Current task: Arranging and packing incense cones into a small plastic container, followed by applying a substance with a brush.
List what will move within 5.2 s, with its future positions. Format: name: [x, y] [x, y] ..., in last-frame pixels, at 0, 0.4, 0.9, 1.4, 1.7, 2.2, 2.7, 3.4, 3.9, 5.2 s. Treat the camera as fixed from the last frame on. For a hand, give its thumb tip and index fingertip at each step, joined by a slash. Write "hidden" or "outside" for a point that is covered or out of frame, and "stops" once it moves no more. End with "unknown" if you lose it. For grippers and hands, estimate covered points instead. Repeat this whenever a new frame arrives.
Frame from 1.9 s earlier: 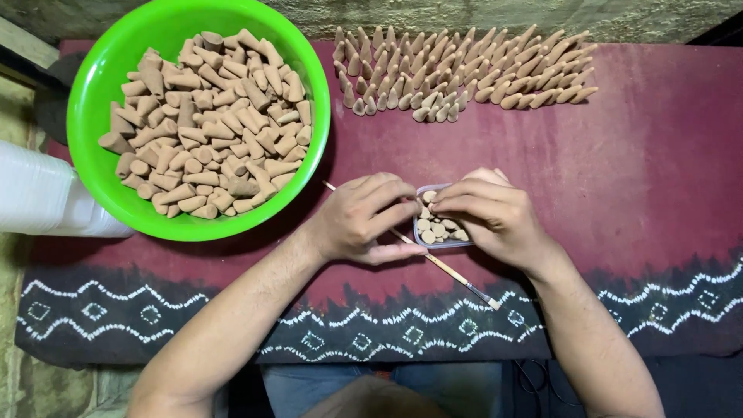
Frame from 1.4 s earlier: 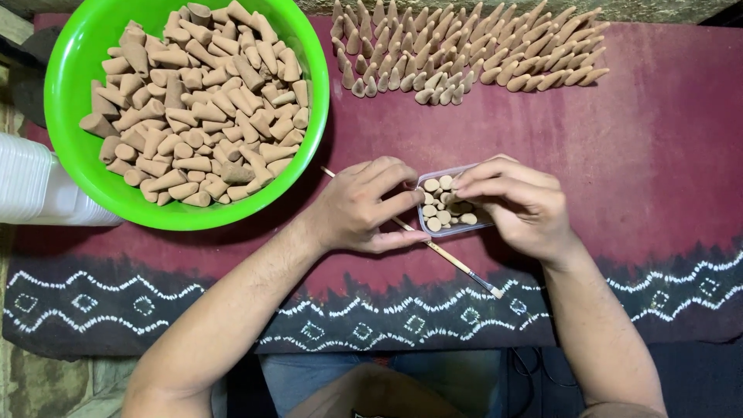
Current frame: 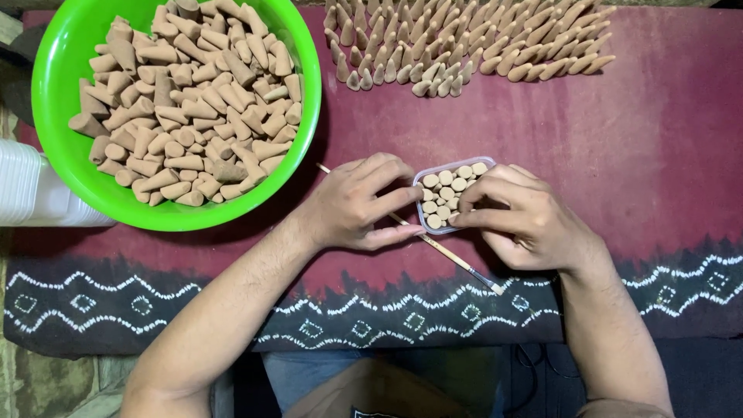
clear plastic container filled with incense cones: [455, 195] [455, 195] [458, 207] [458, 207] [458, 207] [450, 216] [436, 213] [436, 215] [436, 215] [448, 205]
tan incense cone: hidden hidden hidden hidden [459, 143] [428, 205] hidden hidden hidden hidden
left hand: [422, 226]/[418, 194] [421, 228]/[419, 195] [396, 143]/[404, 130] [431, 91]/[427, 76] [443, 156]/[449, 148] [429, 218]/[427, 201] [429, 247]/[422, 219] [431, 249]/[423, 223] [427, 249]/[419, 222] [422, 216]/[406, 182]
right hand: [482, 214]/[461, 228] [482, 202]/[465, 224] [477, 152]/[463, 150] [476, 170]/[463, 167] [475, 161]/[479, 134] [467, 204]/[464, 196] [449, 211]/[444, 211] [435, 209]/[432, 216] [439, 206]/[437, 218] [465, 174]/[462, 157]

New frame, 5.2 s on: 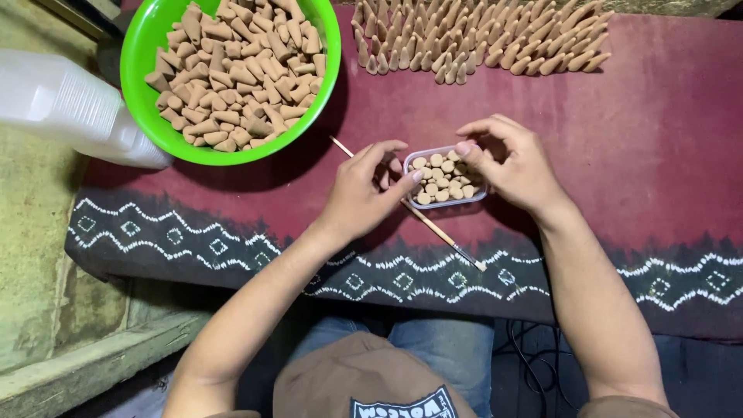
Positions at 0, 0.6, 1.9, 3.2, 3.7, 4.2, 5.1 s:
clear plastic container filled with incense cones: [445, 176] [441, 177] [454, 158] [462, 152] stops
left hand: [416, 177]/[405, 147] [423, 165]/[428, 156] [434, 153]/[444, 126] [449, 160]/[440, 129] [431, 150]/[445, 131] [445, 169]/[438, 138] [446, 140]/[456, 113]
right hand: [459, 146]/[459, 131] [440, 170]/[442, 152] [436, 178]/[459, 125] [451, 171]/[485, 130] [451, 160]/[468, 133] [491, 175]/[483, 87] [470, 130]/[462, 116]

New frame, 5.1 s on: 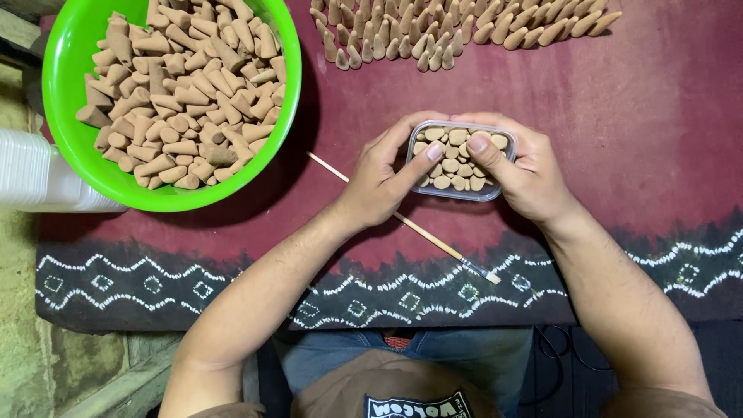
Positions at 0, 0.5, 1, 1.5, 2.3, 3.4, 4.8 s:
clear plastic container filled with incense cones: [460, 160] [451, 163] [449, 163] [446, 168] [451, 140] [407, 131] [431, 126]
left hand: [439, 150]/[448, 115] [422, 138]/[444, 120] [420, 135]/[443, 120] [425, 142]/[439, 125] [435, 150]/[427, 94] [402, 111]/[407, 94] [436, 158]/[412, 85]
right hand: [466, 133]/[454, 114] [467, 133]/[442, 123] [454, 148]/[445, 120] [444, 160]/[441, 124] [478, 135]/[470, 96] [444, 162]/[451, 104] [470, 168]/[486, 127]

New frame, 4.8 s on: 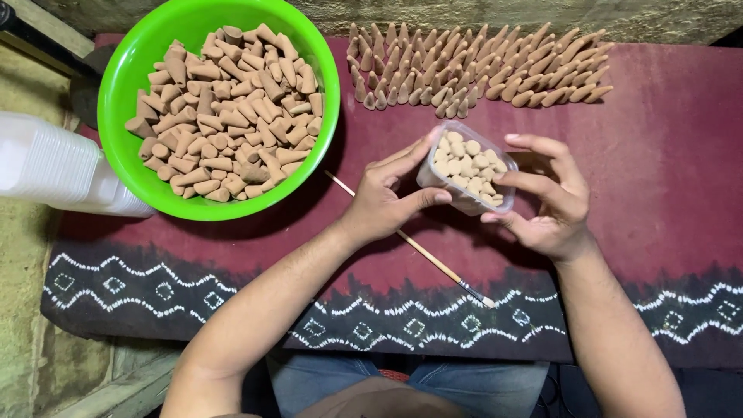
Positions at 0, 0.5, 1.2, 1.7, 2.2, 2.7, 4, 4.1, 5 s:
clear plastic container filled with incense cones: [468, 170] [569, 104] [671, 53] [662, 56] [651, 60] [640, 64] stops
long wooden paintbrush: [411, 242] [411, 242] [411, 242] [411, 242] [411, 242] [411, 242] [416, 248] [417, 248] [509, 162]
empty clear plastic container: hidden hidden hidden hidden hidden outside outside outside [402, 184]
left hand: [452, 195]/[437, 131] [432, 163]/[429, 160] [439, 174]/[432, 174] [431, 174]/[428, 172] [428, 170]/[423, 172] [400, 209]/[399, 207] [5, 137]/outside [6, 141]/outside [412, 232]/[372, 146]
right hand: [483, 207]/[499, 173] [588, 153]/[618, 143] [655, 87]/[676, 90] unknown

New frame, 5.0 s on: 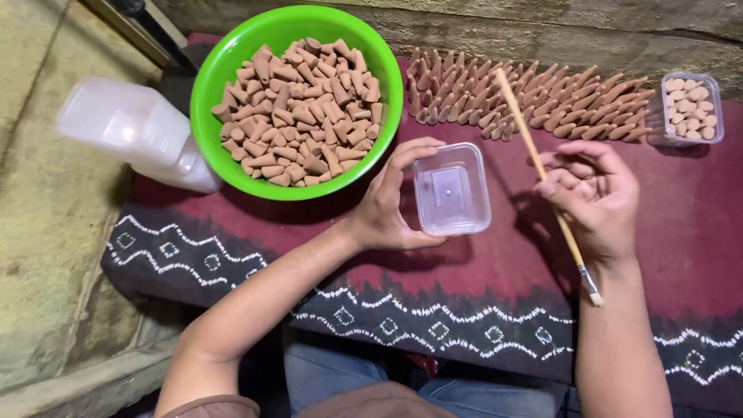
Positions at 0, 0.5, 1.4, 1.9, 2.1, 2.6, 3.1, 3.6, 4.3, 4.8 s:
long wooden paintbrush: [547, 186] [608, 186] [612, 181] [614, 170] [613, 173] [614, 174] [608, 175] [606, 178] [601, 189] [619, 181]
empty clear plastic container: [452, 189] [444, 185] [460, 219] [467, 227] [467, 231] [466, 232] [470, 243] stops
left hand: [453, 234]/[433, 151] [440, 235]/[425, 139] [449, 267]/[460, 177] [453, 277]/[463, 202] [452, 279]/[463, 205] [451, 210]/[453, 196] [451, 209]/[459, 200] [445, 202]/[454, 197] [441, 194]/[447, 189] [416, 143]/[435, 106]
right hand: [539, 186]/[560, 153] [648, 170]/[643, 163] [601, 170]/[593, 178] [580, 166]/[573, 177] [586, 166]/[577, 178] [602, 163]/[589, 177] [597, 162]/[583, 175] [567, 175]/[559, 184] [567, 182]/[560, 186] [588, 178]/[576, 183]

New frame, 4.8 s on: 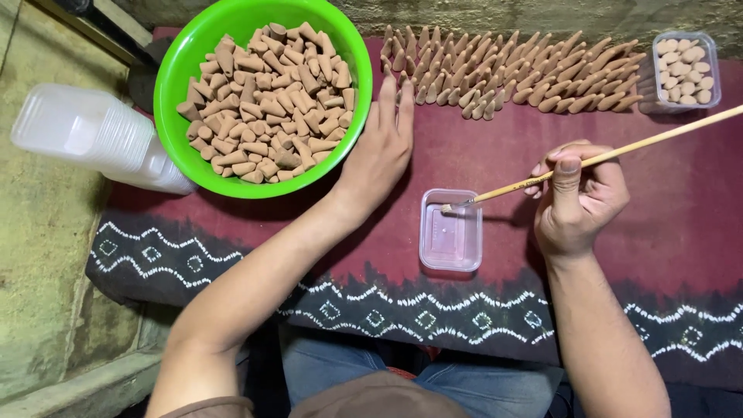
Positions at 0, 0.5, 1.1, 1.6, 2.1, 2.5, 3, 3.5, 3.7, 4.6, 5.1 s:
long wooden paintbrush: [604, 156] [616, 154] [612, 157] [608, 160] [624, 173] [620, 165] [602, 159] [601, 173] stops
tan incense cone: hidden hidden hidden hidden [453, 175] [448, 192] [449, 191] [466, 191] [469, 195] [458, 203] [454, 203]
left hand: [391, 129]/[407, 89] [394, 106]/[390, 75] [390, 101]/[385, 75] [384, 140]/[384, 128] [436, 175]/[432, 172] [435, 179]/[431, 180] [448, 183]/[460, 174] [455, 201]/[469, 184] [455, 203]/[468, 189] [453, 202]/[454, 203] [453, 202]/[452, 203]
right hand: [566, 156]/[557, 162] [567, 156]/[556, 162] [569, 157]/[557, 163] [567, 160]/[557, 166] [673, 152]/[632, 158] [670, 146]/[628, 152] [619, 144]/[627, 145] [610, 153]/[620, 157] [610, 164]/[625, 165] [597, 157]/[614, 165] [593, 158]/[609, 165]

